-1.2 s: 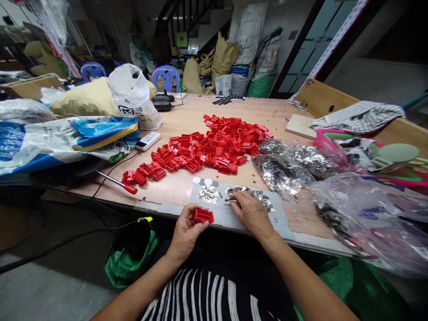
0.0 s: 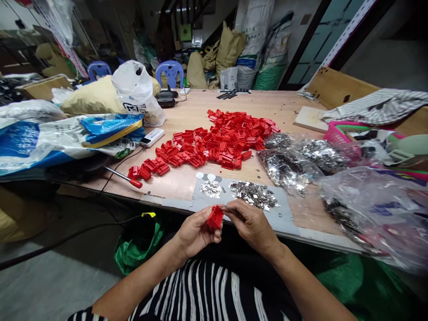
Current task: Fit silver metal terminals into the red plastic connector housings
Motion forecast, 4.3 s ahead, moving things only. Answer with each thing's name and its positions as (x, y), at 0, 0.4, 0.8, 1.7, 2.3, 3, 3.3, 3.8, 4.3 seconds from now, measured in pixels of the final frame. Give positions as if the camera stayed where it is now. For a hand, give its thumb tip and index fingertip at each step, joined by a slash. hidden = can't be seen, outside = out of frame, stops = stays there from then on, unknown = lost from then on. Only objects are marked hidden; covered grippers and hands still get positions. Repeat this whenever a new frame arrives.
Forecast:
red plastic connector housing: (215, 218) (216, 219) (218, 222) (221, 228) (221, 221) (207, 210) (204, 210) (204, 209) (207, 207)
small yellow-handled screwdriver: (229, 210) (229, 214) (231, 216) (237, 217) (240, 217) (234, 193) (225, 190) (226, 191) (231, 195)
left hand: (212, 210)/(221, 209) (214, 211)/(221, 216) (216, 212)/(224, 216) (221, 215)/(228, 215) (226, 229)/(228, 216) (210, 216)/(204, 203) (207, 215)/(201, 205) (208, 215)/(202, 205) (210, 212)/(206, 203)
right hand: (227, 210)/(223, 212) (228, 215)/(223, 216) (226, 216)/(225, 222) (225, 220)/(234, 219) (228, 217)/(227, 211) (228, 195)/(226, 194) (224, 191)/(221, 190) (225, 191)/(224, 192) (224, 196)/(220, 197)

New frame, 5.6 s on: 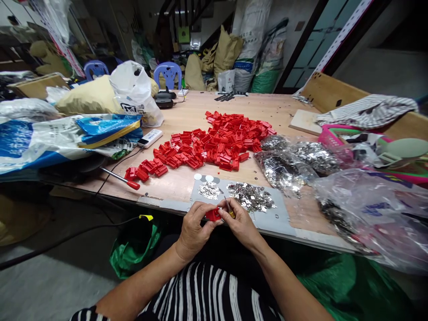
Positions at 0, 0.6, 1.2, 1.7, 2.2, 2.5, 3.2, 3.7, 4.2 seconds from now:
red plastic connector housing: (213, 215) (207, 209) (206, 206) (206, 205) (204, 208) (206, 209) (206, 213) (188, 199) (169, 190)
small yellow-handled screwdriver: (230, 210) (224, 210) (217, 213) (215, 211) (220, 208) (218, 210) (218, 212) (229, 189) hidden
left hand: (219, 219)/(218, 208) (212, 215)/(212, 203) (210, 212)/(213, 199) (210, 210)/(212, 200) (201, 201)/(201, 200) (201, 201)/(206, 203) (202, 204)/(204, 207) (190, 194)/(189, 197) (175, 190)/(173, 181)
right hand: (219, 209)/(219, 208) (224, 212)/(218, 206) (219, 214)/(213, 213) (216, 214)/(211, 213) (221, 211)/(214, 204) (217, 215)/(208, 200) (215, 214)/(209, 208) (225, 189)/(222, 188) (231, 166)/(230, 164)

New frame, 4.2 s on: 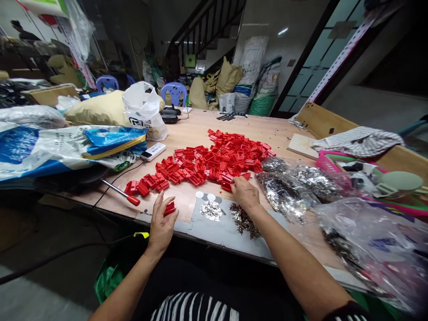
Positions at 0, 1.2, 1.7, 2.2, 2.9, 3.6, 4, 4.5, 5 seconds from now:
red plastic connector housing: (228, 185) (205, 230) (204, 229) (206, 233) (206, 234) (214, 255) (211, 238) (211, 240) (211, 243)
small yellow-handled screwdriver: hidden (228, 214) (231, 213) (224, 232) (223, 236) (224, 240) (229, 234) (227, 243) (226, 244)
left hand: (176, 209)/(175, 198) (209, 237)/(203, 224) (208, 235)/(202, 221) (211, 238)/(210, 226) (213, 241)/(210, 229) (214, 238)/(213, 238) (217, 243)/(213, 229) (216, 246)/(215, 231) (217, 249)/(215, 233)
right hand: (233, 185)/(232, 184) (230, 211)/(230, 214) (228, 213)/(227, 213) (217, 230)/(215, 233) (219, 234)/(215, 235) (222, 238)/(219, 239) (226, 235)/(224, 236) (224, 243)/(220, 243) (223, 243)/(219, 243)

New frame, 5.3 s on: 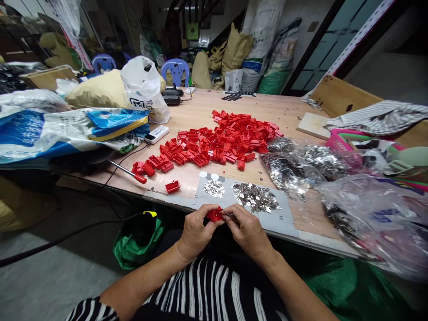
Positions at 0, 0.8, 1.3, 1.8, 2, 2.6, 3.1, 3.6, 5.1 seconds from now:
red plastic connector housing: (215, 215) (217, 217) (216, 214) (217, 216) (218, 219) (216, 221) (206, 207) (195, 200) (212, 201)
small yellow-handled screwdriver: (229, 215) (230, 215) (232, 214) (238, 214) (235, 215) (235, 216) (230, 208) (231, 182) (232, 198)
left hand: (221, 220)/(219, 207) (221, 220)/(221, 208) (222, 220)/(219, 206) (223, 222)/(223, 209) (223, 223)/(225, 212) (223, 228)/(222, 215) (210, 213)/(204, 202) (200, 204)/(196, 195) (218, 208)/(214, 191)
right hand: (226, 215)/(222, 217) (227, 215)/(224, 217) (228, 213)/(226, 216) (227, 214)/(230, 215) (224, 214)/(229, 216) (224, 218)/(226, 216) (219, 206)/(221, 205) (230, 184)/(227, 185) (220, 198)/(223, 199)

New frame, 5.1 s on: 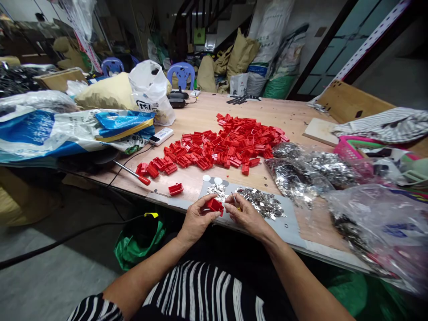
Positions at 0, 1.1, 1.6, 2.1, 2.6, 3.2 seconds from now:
small yellow-handled screwdriver: (236, 203) (225, 215) (224, 215) (222, 216) (230, 212) (231, 215)
left hand: (221, 213)/(218, 196) (215, 214)/(219, 202) (214, 214)/(220, 202) (215, 214)/(219, 204) (216, 211)/(215, 202) (217, 204)/(221, 206)
right hand: (224, 203)/(226, 204) (225, 216)/(219, 213) (226, 216)/(220, 216) (224, 216)/(219, 217) (229, 213)/(222, 209) (230, 218)/(220, 209)

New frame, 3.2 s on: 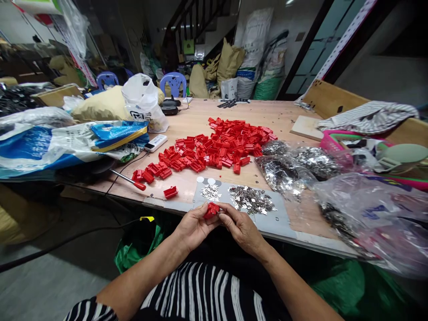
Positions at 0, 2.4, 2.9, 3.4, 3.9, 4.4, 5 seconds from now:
red plastic connector housing: (212, 210) (178, 194) stops
small white plastic bag: hidden hidden hidden (378, 207) (350, 216) (236, 207) (227, 219)
large clear plastic bag with blue print: (374, 215) (398, 225) (375, 219) (387, 222) stops
right hand: (221, 215)/(213, 207) (345, 212)/(339, 205) (362, 195)/(368, 193) (388, 200)/(390, 199) (349, 212)/(340, 208) (240, 205)/(243, 210) (237, 207)/(243, 219)

